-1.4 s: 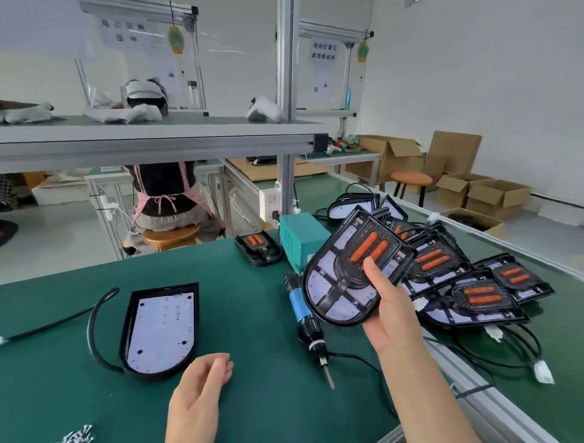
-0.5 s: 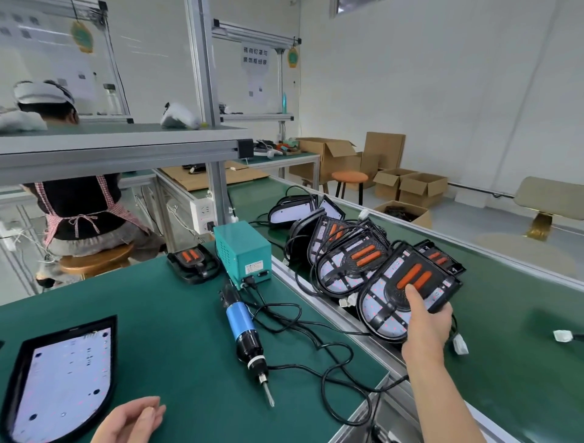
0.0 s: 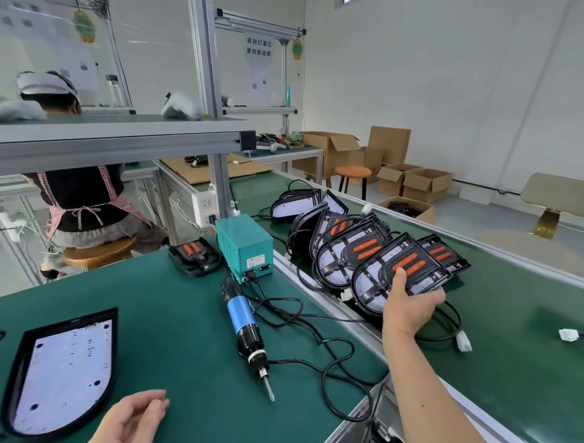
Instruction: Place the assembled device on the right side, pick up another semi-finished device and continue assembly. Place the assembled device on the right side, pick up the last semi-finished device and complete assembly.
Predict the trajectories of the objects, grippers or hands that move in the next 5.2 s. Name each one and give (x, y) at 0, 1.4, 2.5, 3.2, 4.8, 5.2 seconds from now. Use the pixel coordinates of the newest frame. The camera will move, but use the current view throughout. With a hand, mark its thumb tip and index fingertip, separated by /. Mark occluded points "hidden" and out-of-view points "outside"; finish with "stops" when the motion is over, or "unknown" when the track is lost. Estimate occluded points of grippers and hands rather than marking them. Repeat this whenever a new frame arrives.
assembled black lamp with orange strips: (400, 274) (369, 286) stops
black lamp housing with white LED board and cable: (64, 375) (64, 375) (64, 375) (74, 373) (146, 404) (130, 401)
left hand: (156, 398)/(167, 390) (166, 403)/(172, 401) (125, 413)/(136, 409) (1, 367)/outside (112, 395)/(110, 407) (87, 390)/(83, 410)
right hand: (402, 269)/(429, 284) (355, 267)/(386, 247) (121, 345)/(142, 309) (120, 363)/(120, 326) unknown

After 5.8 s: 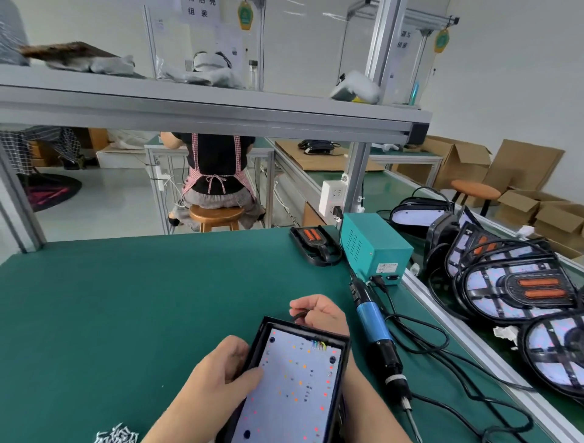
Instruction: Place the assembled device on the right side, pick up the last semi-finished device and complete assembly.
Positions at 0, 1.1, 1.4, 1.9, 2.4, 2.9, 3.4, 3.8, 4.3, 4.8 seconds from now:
black lamp housing with white LED board and cable: (290, 388) (252, 345) (256, 351) (259, 362) (257, 362) (261, 371) (262, 369) (264, 370) (268, 386) (277, 410)
black cover frame with orange strips: (316, 244) (311, 245) (290, 257) (273, 259) (257, 338) (261, 361) (263, 359) (264, 362) (268, 378) (278, 401)
left hand: (262, 365)/(248, 365) (237, 336)/(236, 315) (221, 334)/(236, 316) (222, 328)/(217, 302) (217, 324)/(219, 305) (234, 328)/(221, 310) (234, 341)/(224, 311) (233, 338)/(222, 310) (233, 348)/(223, 317) (217, 371)/(225, 358)
right hand: (308, 324)/(293, 309) (302, 274)/(302, 262) (287, 280)/(283, 272) (275, 301)/(272, 300) (257, 427)/(255, 411) (256, 425)/(261, 431) (264, 322)/(266, 289) (274, 324)/(270, 302) (279, 343)/(273, 314) (293, 385)/(289, 343)

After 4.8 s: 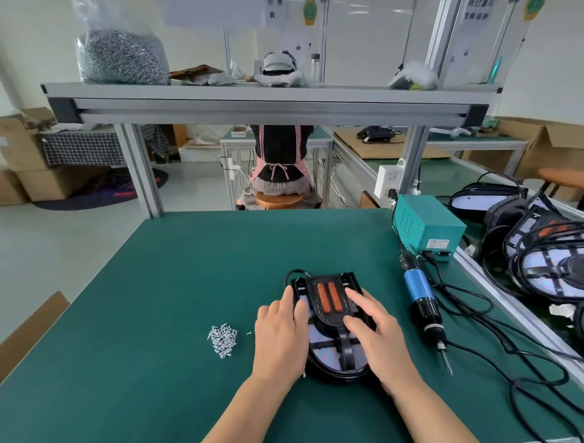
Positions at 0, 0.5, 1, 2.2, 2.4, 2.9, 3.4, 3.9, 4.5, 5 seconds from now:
left hand: (289, 300)/(293, 296) (235, 311)/(241, 319) (284, 317)/(278, 329) (237, 326)/(239, 323) (240, 328)/(241, 327) (257, 317)/(262, 322) (286, 343)/(298, 337) (235, 223)/(235, 226) (294, 283)/(294, 283) (316, 315)/(325, 310)
right hand: (345, 319)/(343, 289) (344, 318)/(340, 290) (345, 314)/(343, 287) (343, 305)/(345, 282) (345, 308)/(346, 285) (347, 318)/(348, 287) (346, 317)/(347, 290) (347, 317)/(347, 291) (347, 317)/(346, 291) (372, 294)/(373, 270)

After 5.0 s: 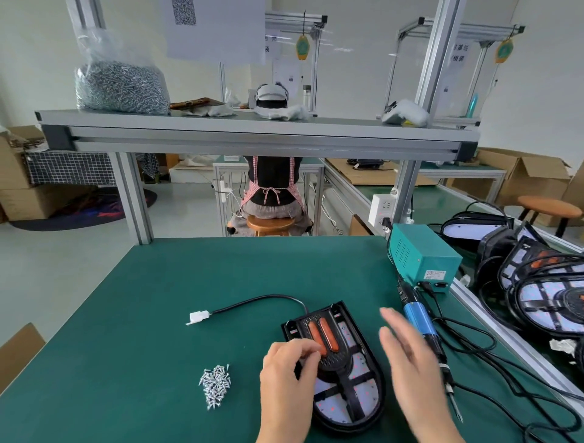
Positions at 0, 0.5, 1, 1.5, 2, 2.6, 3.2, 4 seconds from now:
blue and black electric screwdriver: (423, 327) (424, 332) (415, 310) (403, 289) (400, 294) (399, 302) (392, 303) (392, 298)
left hand: (317, 355)/(328, 352) (318, 356)/(327, 351) (314, 344)/(323, 348) (309, 339)/(319, 346) (302, 339)/(311, 343) (303, 339)/(310, 342) (304, 338)/(310, 340) (301, 339)/(306, 337)
right hand: (376, 332)/(376, 306) (405, 333)/(430, 330) (397, 282)/(390, 273) (391, 259)/(400, 263) (379, 268)/(387, 274) (385, 273)/(393, 276) (378, 276)/(385, 283) (378, 271)/(385, 275)

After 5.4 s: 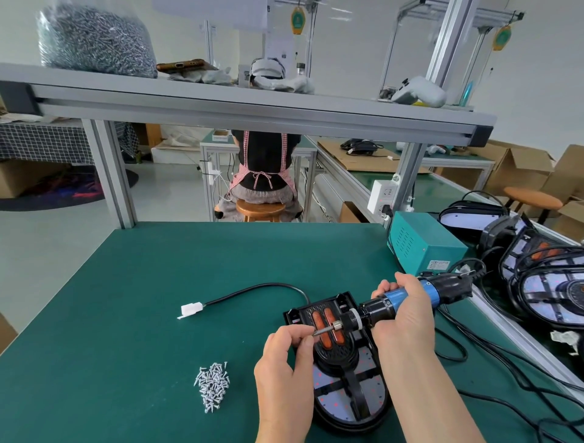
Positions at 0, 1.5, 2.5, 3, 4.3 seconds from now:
black lamp housing with white LED board and cable: (339, 361) (339, 361) (339, 361) (343, 363) (359, 367)
black cover frame with orange strips: (339, 355) (339, 355) (339, 355) (343, 358) (358, 360)
blue and black electric screwdriver: (401, 301) (401, 290) (404, 294) (414, 292) (433, 233)
small silver screw: (313, 334) (317, 345) (321, 345) (324, 336) (370, 310)
left hand: (307, 339)/(317, 334) (318, 350)/(330, 327) (320, 349)/(333, 329) (329, 336)/(315, 312) (355, 336)/(319, 326)
right hand: (388, 271)/(394, 282) (402, 255)/(398, 265) (401, 260)/(401, 266) (410, 258)/(416, 261) (414, 208)/(423, 215)

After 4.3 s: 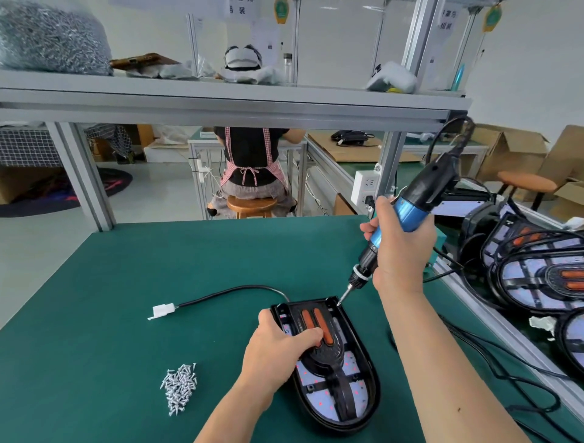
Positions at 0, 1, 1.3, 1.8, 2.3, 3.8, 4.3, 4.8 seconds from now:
blue and black electric screwdriver: (400, 224) (372, 225) (368, 224) (378, 219) (416, 312) (401, 321) stops
left hand: (322, 331)/(292, 322) (323, 332)/(294, 319) (323, 333)/(294, 319) (325, 332)/(294, 318) (328, 333)/(299, 319) (255, 344)/(252, 349) (339, 358)/(349, 353) (343, 360)/(349, 355)
right hand: (380, 199)/(391, 206) (350, 214)/(360, 214) (344, 219)/(354, 220) (351, 207)/(360, 201) (424, 275)/(410, 282) (421, 285)/(393, 288) (427, 287)/(395, 286) (428, 288)/(396, 286)

